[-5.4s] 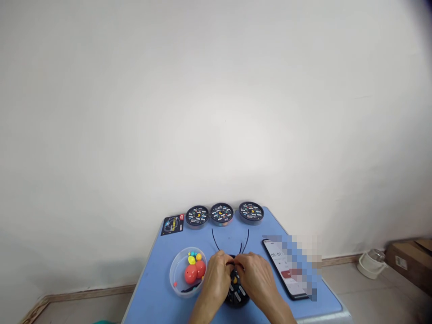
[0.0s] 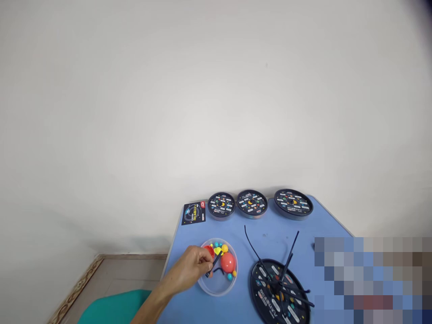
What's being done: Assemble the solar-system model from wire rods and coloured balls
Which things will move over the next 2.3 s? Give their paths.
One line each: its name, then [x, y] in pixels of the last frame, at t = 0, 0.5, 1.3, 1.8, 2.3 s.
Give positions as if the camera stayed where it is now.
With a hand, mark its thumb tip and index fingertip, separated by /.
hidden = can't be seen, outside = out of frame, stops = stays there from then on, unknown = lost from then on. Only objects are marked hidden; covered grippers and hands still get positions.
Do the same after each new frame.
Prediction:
straight black rod: [214, 263] [211, 259] [196, 268] [186, 285] [188, 278]
left hand: [210, 268]/[209, 276] [211, 262]/[209, 267] [194, 268]/[198, 261] [179, 284]/[189, 275] [180, 278]/[188, 267]

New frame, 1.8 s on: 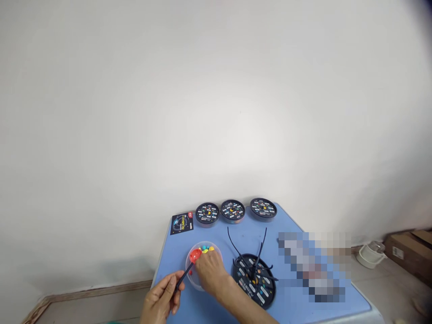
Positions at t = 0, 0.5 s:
right hand: [202, 273]/[199, 272] [202, 263]/[197, 260]

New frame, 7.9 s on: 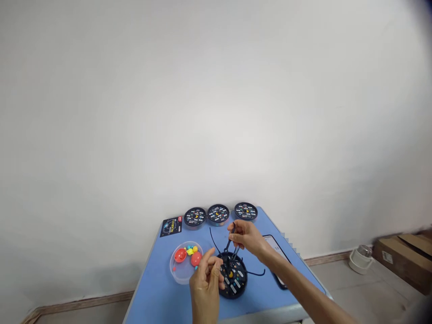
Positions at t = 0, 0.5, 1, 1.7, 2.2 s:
left hand: [221, 259]/[218, 248] [227, 258]/[230, 253] [228, 255]/[230, 260] [229, 255]/[229, 260] [228, 257]/[229, 265]
right hand: [227, 237]/[229, 232] [227, 241]/[227, 237] [229, 248]/[226, 240] [227, 246]/[224, 242] [227, 249]/[222, 243]

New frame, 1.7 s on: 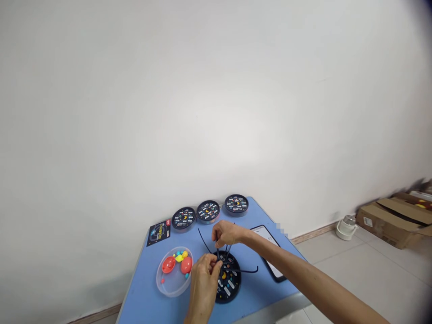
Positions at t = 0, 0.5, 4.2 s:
straight black rod: [218, 251] [218, 250] [223, 262]
left hand: [219, 259]/[220, 264] [218, 261]/[220, 270] [171, 303]/[167, 298]
right hand: [217, 249]/[214, 244] [218, 251]/[212, 244] [180, 319]/[175, 321]

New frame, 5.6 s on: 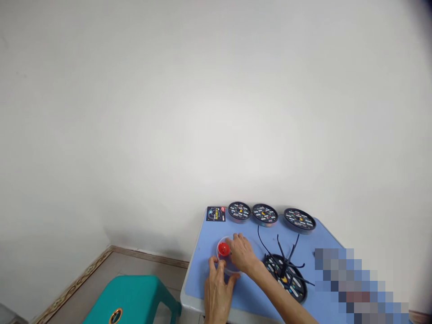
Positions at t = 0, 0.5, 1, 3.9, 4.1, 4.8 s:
long curved black rod: [306, 281] [306, 281] [306, 281] [306, 281] [306, 281] [316, 285]
yellow ringed planet ball: hidden hidden [233, 252] hidden [382, 309] [347, 277]
right hand: [233, 251]/[227, 246] [225, 257]/[224, 246] [233, 250]/[235, 246] unknown

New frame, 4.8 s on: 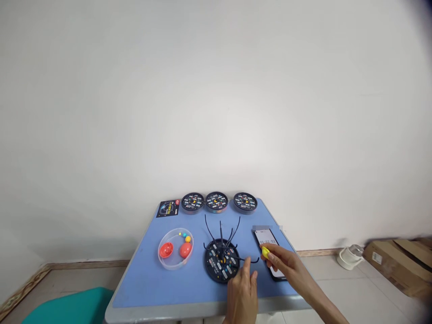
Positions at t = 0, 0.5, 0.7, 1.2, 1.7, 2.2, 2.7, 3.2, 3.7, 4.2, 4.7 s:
long curved black rod: [248, 261] [222, 265] [222, 262] hidden hidden hidden hidden hidden hidden hidden hidden
yellow ringed planet ball: [265, 252] [240, 262] [234, 260] [227, 257] [227, 256] [224, 260] stops
small orange-yellow ball: [188, 238] [188, 238] [188, 238] [188, 238] [188, 238] [188, 238] [188, 238] [188, 238] [188, 238] [181, 238] [173, 238]
left hand: [254, 273]/[254, 259] [219, 268]/[218, 256] [218, 266]/[224, 257] [221, 264]/[229, 260] [221, 263]/[230, 265] [223, 263]/[231, 268] [221, 263]/[228, 276] [220, 262]/[228, 271] [189, 290]/[195, 279] [173, 273]/[177, 257] [172, 274]/[176, 260]
right hand: [266, 252]/[259, 249] [240, 260]/[235, 262] [232, 260]/[229, 262] [223, 258]/[223, 257] [222, 257]/[223, 256] [225, 260]/[222, 272] [230, 260]/[226, 269] [227, 265]/[219, 252] [195, 258]/[194, 263] [176, 246]/[178, 239] [171, 239]/[170, 242]

